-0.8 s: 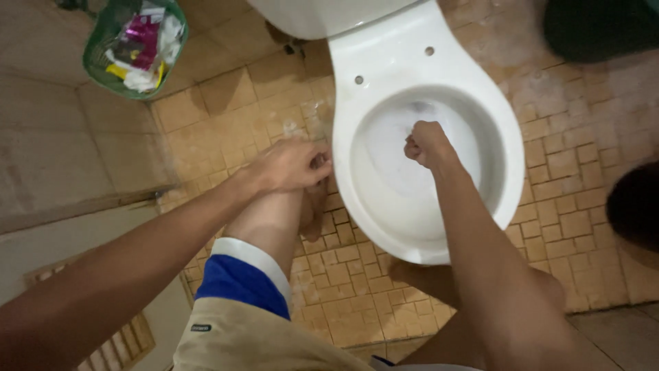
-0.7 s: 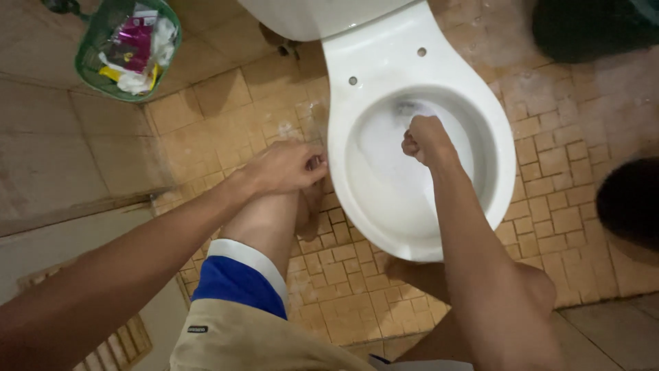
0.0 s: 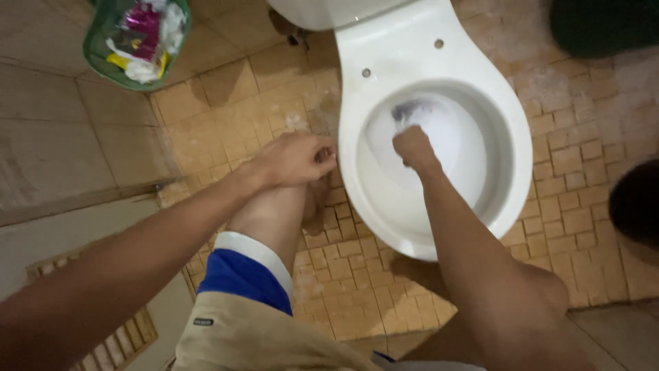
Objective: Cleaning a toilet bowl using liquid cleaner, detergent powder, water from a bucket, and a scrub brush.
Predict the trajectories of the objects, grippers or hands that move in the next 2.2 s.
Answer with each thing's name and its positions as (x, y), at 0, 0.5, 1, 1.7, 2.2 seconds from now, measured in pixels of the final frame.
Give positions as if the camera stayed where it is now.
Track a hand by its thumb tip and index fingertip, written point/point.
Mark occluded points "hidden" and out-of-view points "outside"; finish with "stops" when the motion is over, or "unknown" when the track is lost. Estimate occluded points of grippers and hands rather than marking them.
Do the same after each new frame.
white scrub brush with dark bristles: (402, 121) (397, 122) (368, 147) (411, 134) (379, 192)
right hand: (402, 139)/(404, 152) (396, 145)/(399, 147) (376, 165)/(381, 173) (415, 152)/(419, 153) (398, 226)/(403, 205)

